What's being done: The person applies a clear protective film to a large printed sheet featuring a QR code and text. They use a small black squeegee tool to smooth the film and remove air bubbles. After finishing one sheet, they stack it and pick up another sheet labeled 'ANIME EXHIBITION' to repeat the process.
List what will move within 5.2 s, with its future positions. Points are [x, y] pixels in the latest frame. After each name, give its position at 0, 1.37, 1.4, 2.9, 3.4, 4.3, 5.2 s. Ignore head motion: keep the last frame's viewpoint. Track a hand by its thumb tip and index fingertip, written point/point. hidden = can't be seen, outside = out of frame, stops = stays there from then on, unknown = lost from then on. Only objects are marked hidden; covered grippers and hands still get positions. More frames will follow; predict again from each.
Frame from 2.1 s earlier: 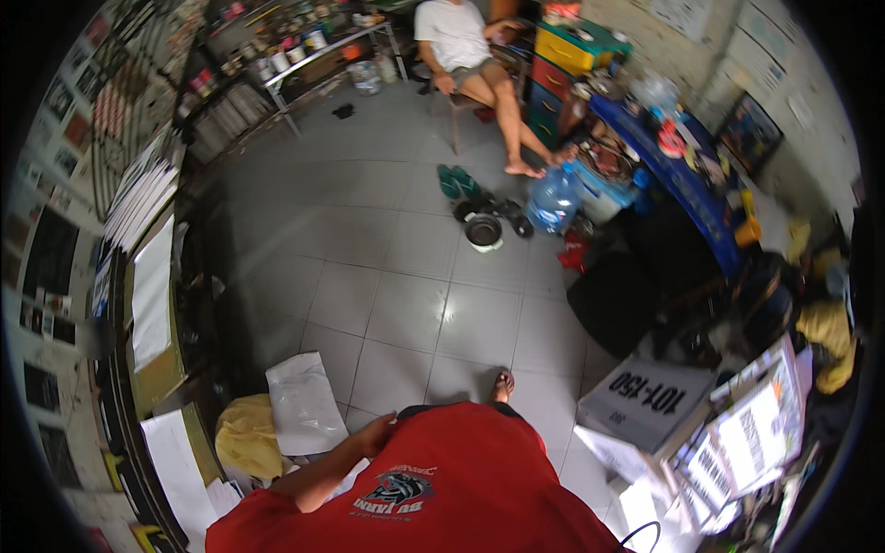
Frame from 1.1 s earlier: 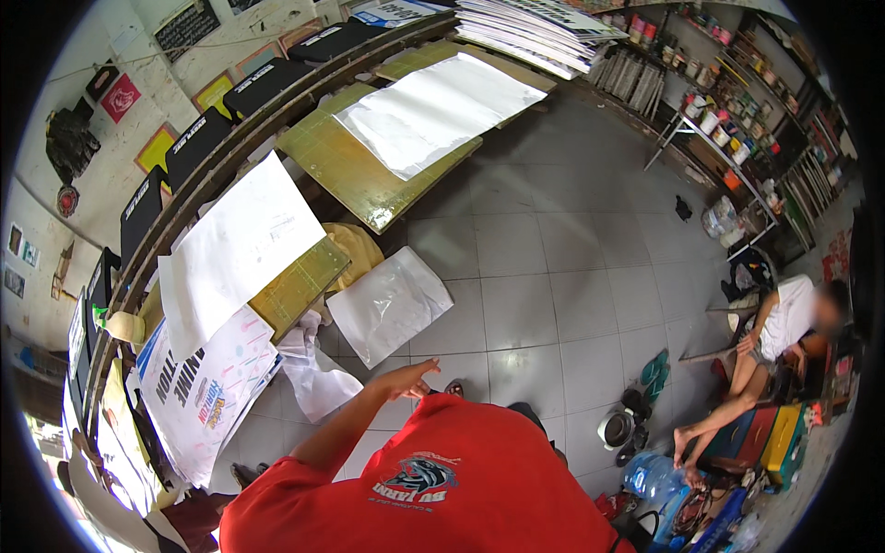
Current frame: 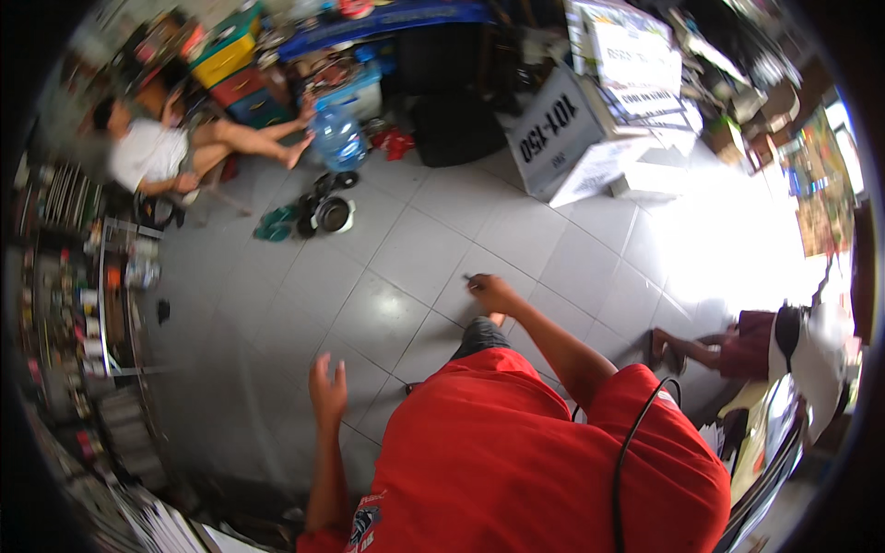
white QR code sign board: [597, 170] [624, 158] [623, 155] [640, 119] [669, 160] [637, 171] [621, 159]
small black squeegee: [473, 281] [615, 322] [621, 316] [739, 137] [689, 150] [632, 163] [619, 151]
left hand: [342, 366]/[328, 357] [610, 140]/[607, 140] [609, 136]/[606, 135] [496, 119]/[500, 117] [490, 239]/[479, 241] [571, 280]/[558, 287] [603, 293]/[589, 302]
right hand: [469, 289]/[470, 287] [610, 316]/[608, 322] [614, 311]/[613, 316] [726, 139]/[727, 132] [692, 155]/[692, 151] [640, 162]/[637, 162] [627, 150]/[622, 148]

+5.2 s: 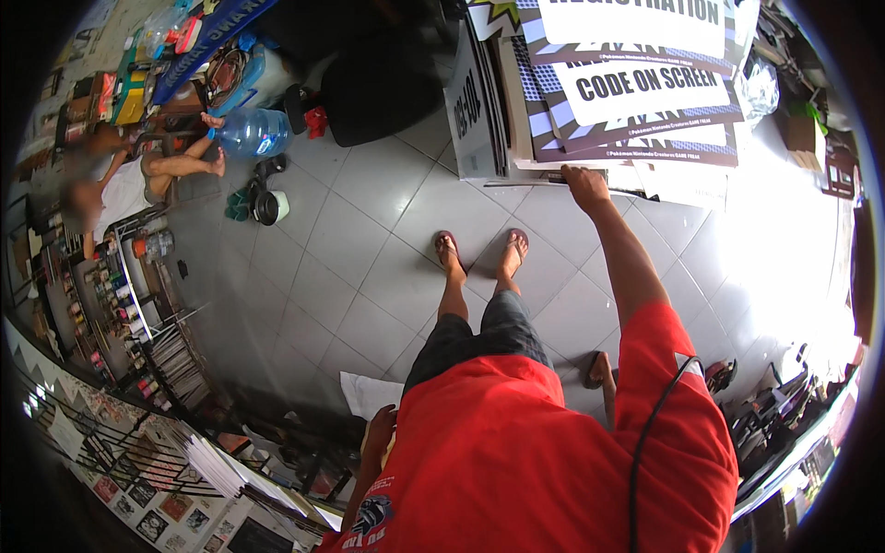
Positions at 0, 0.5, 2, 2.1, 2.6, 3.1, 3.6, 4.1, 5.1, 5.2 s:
small black squeegee: [557, 177] [556, 175] [271, 308] [249, 320] [243, 439] [228, 440] [186, 436] [207, 430] [193, 442] [193, 439]
purple-bordered Anime Exhibition board: hidden hidden [194, 463] [194, 463] [194, 463] [194, 463] [194, 463] [195, 463] [215, 475] [224, 476]
left hand: [395, 414]/[395, 405] [395, 414]/[398, 407] [304, 411]/[316, 408] [290, 418]/[300, 414] [255, 448]/[259, 442] [252, 454]/[254, 451] [226, 465]/[229, 470] [196, 457]/[191, 457] [231, 493]/[231, 491] [245, 502]/[244, 500]
right hand: [573, 178]/[568, 171] [573, 177]/[570, 171] [271, 317]/[277, 304] [250, 328]/[256, 315] [238, 439]/[245, 438] [225, 439]/[227, 439] [185, 439]/[190, 438] [205, 431]/[209, 429] [187, 443]/[197, 447] [188, 441]/[199, 445]

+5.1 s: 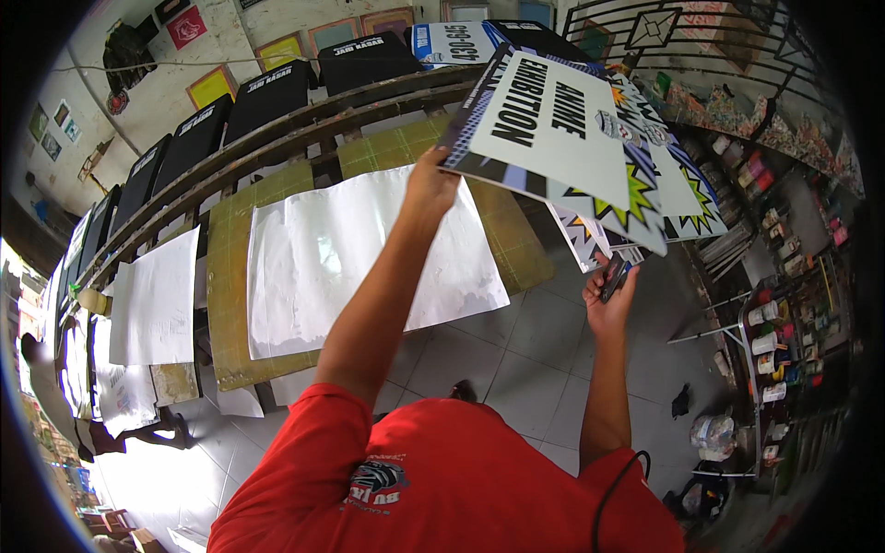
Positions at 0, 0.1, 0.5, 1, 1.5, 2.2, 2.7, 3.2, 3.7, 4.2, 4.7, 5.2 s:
small black squeegee: [613, 278] [604, 296] [534, 336] [528, 319] [514, 311] [546, 261] [522, 246] [207, 368] [158, 394] [165, 399] [208, 459] [259, 511]
purple-bordered Anime Exhibition board: [553, 131] [521, 145] [388, 236] [370, 268] [377, 263] [374, 259] [350, 260] stops
white backing paper sheet: [155, 300] [155, 300] [155, 300] [155, 300] [155, 300] [155, 300] [155, 300] [155, 300] [155, 300] [155, 315] [169, 347] [264, 459]
left hand: [439, 143]/[452, 140] [380, 147]/[395, 142] [229, 180]/[233, 182] [256, 202]/[261, 209] [258, 210]/[256, 213] [258, 235]/[253, 223] [302, 434]/[303, 429] [249, 483]/[245, 475] [150, 433]/[143, 432] [124, 349]/[126, 349] [107, 471]/[103, 470] [194, 551]/outside
right hand: [635, 266]/[599, 258] [627, 280]/[590, 272] [560, 323]/[527, 316] [534, 311]/[528, 315] [502, 313]/[512, 313] [547, 269]/[558, 264] [532, 254]/[533, 243] [226, 361]/[220, 353] [171, 382]/[170, 385] [183, 395]/[182, 395] [193, 461]/[203, 451] [274, 534]/[288, 528]

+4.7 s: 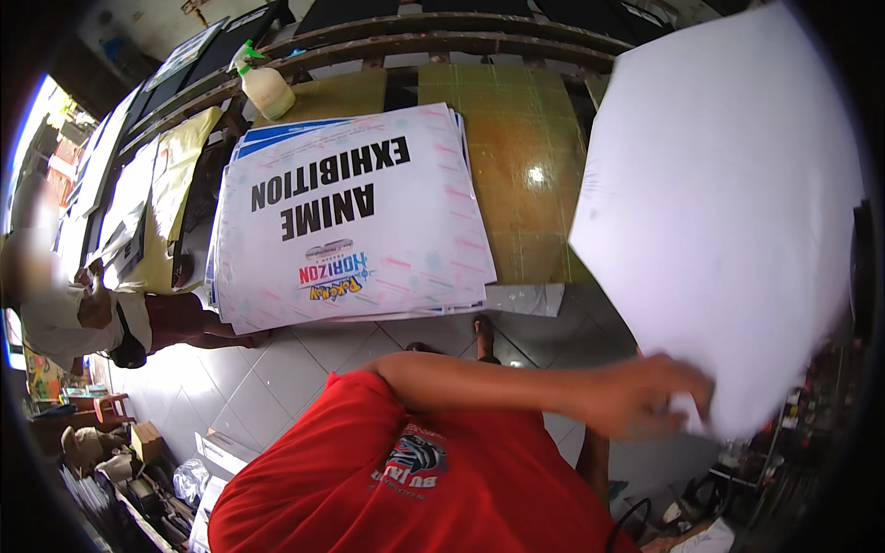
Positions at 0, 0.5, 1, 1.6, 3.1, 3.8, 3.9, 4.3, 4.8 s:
small black squeegee: [584, 364] [592, 426] [595, 468] hidden [545, 240] [493, 250] stops
white backing paper sheet: [719, 221] [640, 355] [504, 324] hidden hidden hidden hidden hidden hidden
pink-patterned Anime Exhibition sheet: [348, 218] [348, 218] [348, 218] [348, 218] [331, 230] [325, 222] stops
left hand: [676, 425]/[693, 421] [653, 490]/[666, 488] [550, 342]/[545, 331] [509, 254]/[500, 243] [235, 324]/[231, 323] [306, 278]/[297, 247] [306, 287]/[301, 251] [303, 291]/[304, 260] [312, 294]/[315, 265]
right hand: [601, 367]/[617, 351] [621, 446]/[626, 436] [602, 458]/[596, 456] [596, 474]/[591, 473] [554, 246]/[563, 237] [315, 265]/[308, 261] [323, 272]/[318, 267] [318, 287]/[319, 283] [320, 288]/[319, 288]

